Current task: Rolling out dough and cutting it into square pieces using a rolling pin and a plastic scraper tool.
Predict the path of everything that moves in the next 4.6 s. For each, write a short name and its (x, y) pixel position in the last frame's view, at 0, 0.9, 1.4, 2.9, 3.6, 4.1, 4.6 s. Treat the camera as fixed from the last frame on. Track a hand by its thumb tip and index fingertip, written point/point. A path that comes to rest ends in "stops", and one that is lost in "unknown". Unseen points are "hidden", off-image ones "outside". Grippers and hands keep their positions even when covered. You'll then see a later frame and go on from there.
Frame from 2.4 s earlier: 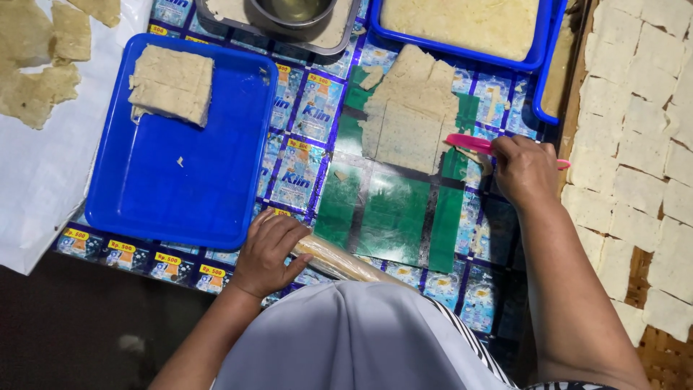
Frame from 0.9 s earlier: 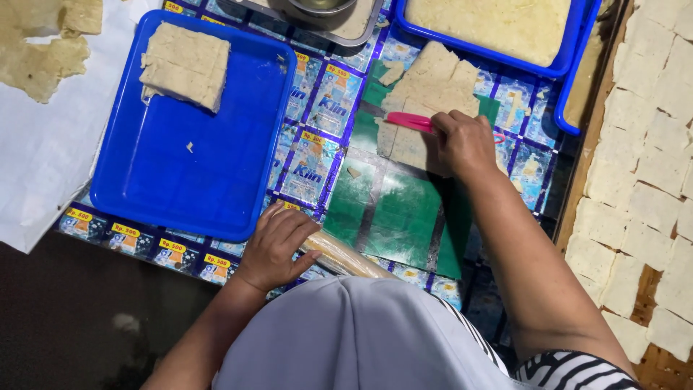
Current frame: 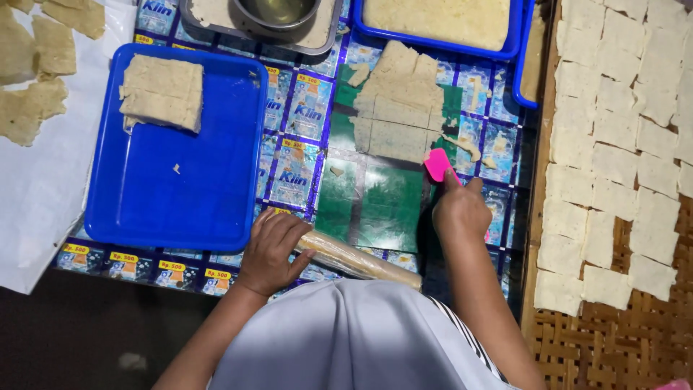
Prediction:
pink plastic scraper: (448, 177) (370, 191) (359, 178) (473, 127) (427, 161) (398, 162) (409, 164)
plastic-wrapped rolling pin: (344, 256) (332, 257) (324, 257) (339, 255) (331, 248) stops
left hand: (318, 251)/(311, 226) (308, 252)/(307, 229) (302, 252)/(303, 230) (305, 239)/(315, 226) (342, 169)/(350, 160) (371, 113)/(379, 130) (381, 134)/(382, 133)
right hand: (449, 194)/(446, 176) (388, 211)/(373, 191) (362, 192)/(361, 180) (466, 133)/(466, 143) (422, 166)/(424, 172) (395, 169)/(398, 173) (406, 167)/(406, 175)

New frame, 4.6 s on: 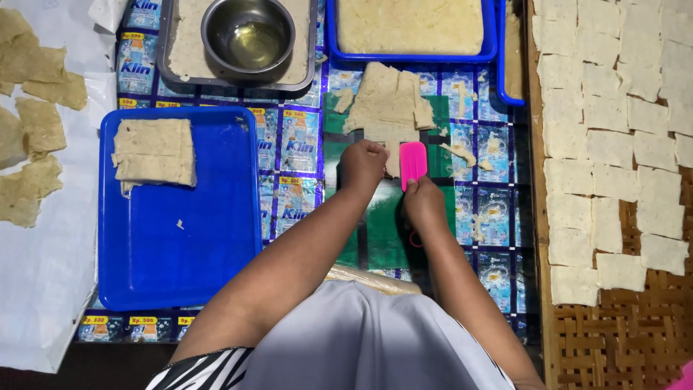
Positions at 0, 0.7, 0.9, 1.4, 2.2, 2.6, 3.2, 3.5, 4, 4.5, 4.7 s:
pink plastic scraper: (414, 180) (396, 180) (398, 177) (503, 203) outside outside outside outside outside (525, 221) (520, 195)
plastic-wrapped rolling pin: (360, 281) (360, 281) (360, 281) (360, 281) (360, 281) (360, 281) (360, 281) (360, 281) (360, 281) (392, 277) (391, 281)
thin dough square: (390, 158) (330, 166) (346, 173) (436, 205) outside outside outside outside stops
left hand: (382, 155)/(383, 154) (310, 157)/(309, 155) (344, 167)/(345, 164) (416, 204)/(416, 193) (678, 198)/(686, 192) outside outside outside (523, 226)/(531, 208) (384, 251)/(373, 226) (380, 270)/(363, 234)
right hand: (412, 183)/(413, 190) (375, 191)/(375, 190) (382, 179)/(370, 171) (473, 201)/(464, 195) outside outside outside outside outside (507, 221)/(499, 219) (504, 197)/(499, 191)

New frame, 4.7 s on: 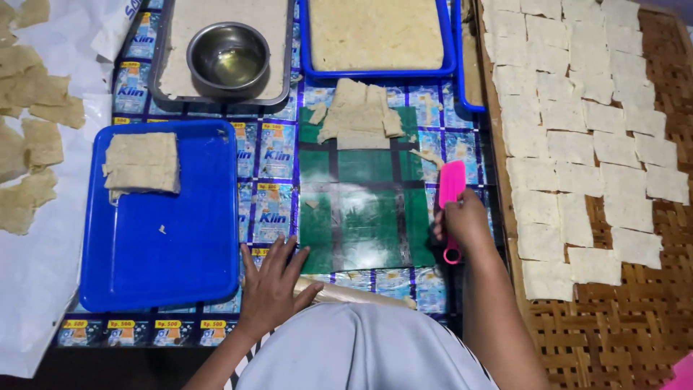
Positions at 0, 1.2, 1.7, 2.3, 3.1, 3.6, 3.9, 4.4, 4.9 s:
pink plastic scraper: (452, 202) (376, 132) (325, 125) (442, 165) (424, 148) stops
plastic-wrapped rolling pin: (334, 295) hidden (311, 281) (316, 277) (366, 93) (364, 116) (362, 131) (366, 150) (368, 156)
ragged dough sheet: (360, 114) (352, 98) (341, 92) (347, 74) stops
left hand: (322, 284)/(305, 247) (304, 280)/(309, 272) (308, 283)/(311, 270) (293, 271)/(300, 257) (350, 108)/(336, 74) (322, 96)/(316, 97) (320, 113)/(314, 113) (326, 137)/(319, 134) (328, 143)/(318, 111)
right hand: (448, 208)/(444, 202) (383, 158)/(383, 134) (335, 153)/(339, 132) (445, 182)/(451, 176) (407, 72)/(423, 87) (413, 101)/(415, 106) (411, 114)/(415, 118) (414, 138)/(419, 140) (417, 137)/(421, 111)

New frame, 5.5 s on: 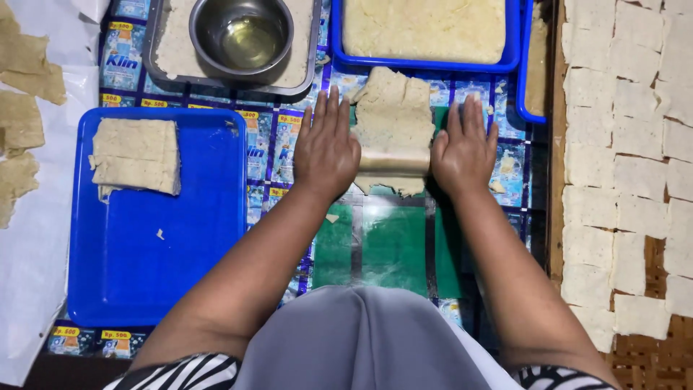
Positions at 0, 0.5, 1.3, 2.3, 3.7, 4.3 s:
plastic-wrapped rolling pin: (392, 163) (392, 171) (389, 188) (386, 158) (388, 137) (384, 179)
left hand: (351, 136)/(344, 99) (351, 138)/(346, 101) (353, 176)/(346, 140) (349, 120)/(343, 86) (354, 94)/(347, 78) (346, 189)/(344, 154)
right hand: (443, 135)/(454, 104) (439, 138)/(452, 112) (435, 175)/(450, 144) (429, 120)/(441, 88) (452, 82)/(452, 86) (419, 198)/(436, 161)

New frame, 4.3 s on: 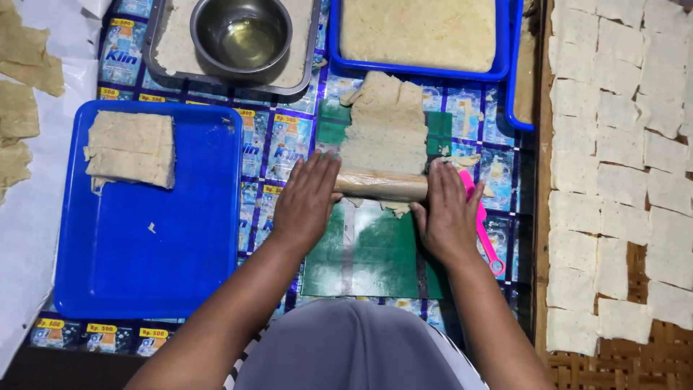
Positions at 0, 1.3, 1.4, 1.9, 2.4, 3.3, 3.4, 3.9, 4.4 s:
pink plastic scraper: (479, 214) (474, 208) (476, 208) (482, 217) (433, 222) (425, 203) (425, 197) (422, 163) (364, 222)
plastic-wrapped rolling pin: (379, 184) (320, 113) (310, 149) (285, 182) (286, 197) stops
left hand: (342, 194)/(339, 159) (325, 171)/(296, 135) (315, 198)/(293, 155) (321, 229)/(300, 188) (312, 261)/(313, 226) stops
right hand: (414, 204)/(431, 167) (470, 231)/(482, 216) (468, 234)/(482, 219) (474, 223)/(481, 226) (428, 225)/(435, 230) (424, 216)/(431, 219) (424, 212)/(432, 214) (423, 179)/(431, 183) (379, 233)/(386, 236)

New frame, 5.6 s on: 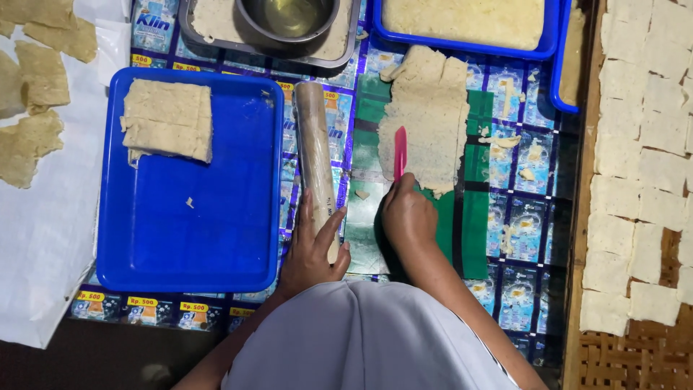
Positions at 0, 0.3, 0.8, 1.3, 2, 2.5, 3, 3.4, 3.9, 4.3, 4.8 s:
pink plastic scraper: (400, 168) (402, 143) (496, 170) (504, 176) (518, 176) (509, 179) (473, 176) (444, 174) (509, 222) (467, 228) (408, 211)
plastic-wrapped rolling pin: (317, 171) (319, 171) (320, 171) (330, 172) (333, 173) (333, 173) (332, 174) (331, 175) (327, 177) stops
right hand: (394, 188)/(402, 192) (395, 160)/(402, 164) (506, 188)/(504, 181) (509, 179)/(508, 179) (530, 185)/(528, 179) (517, 184)/(516, 184) (480, 182)/(481, 183) (449, 179)/(451, 179) (504, 224)/(498, 235) (464, 230)/(460, 243) (411, 223)/(415, 222)

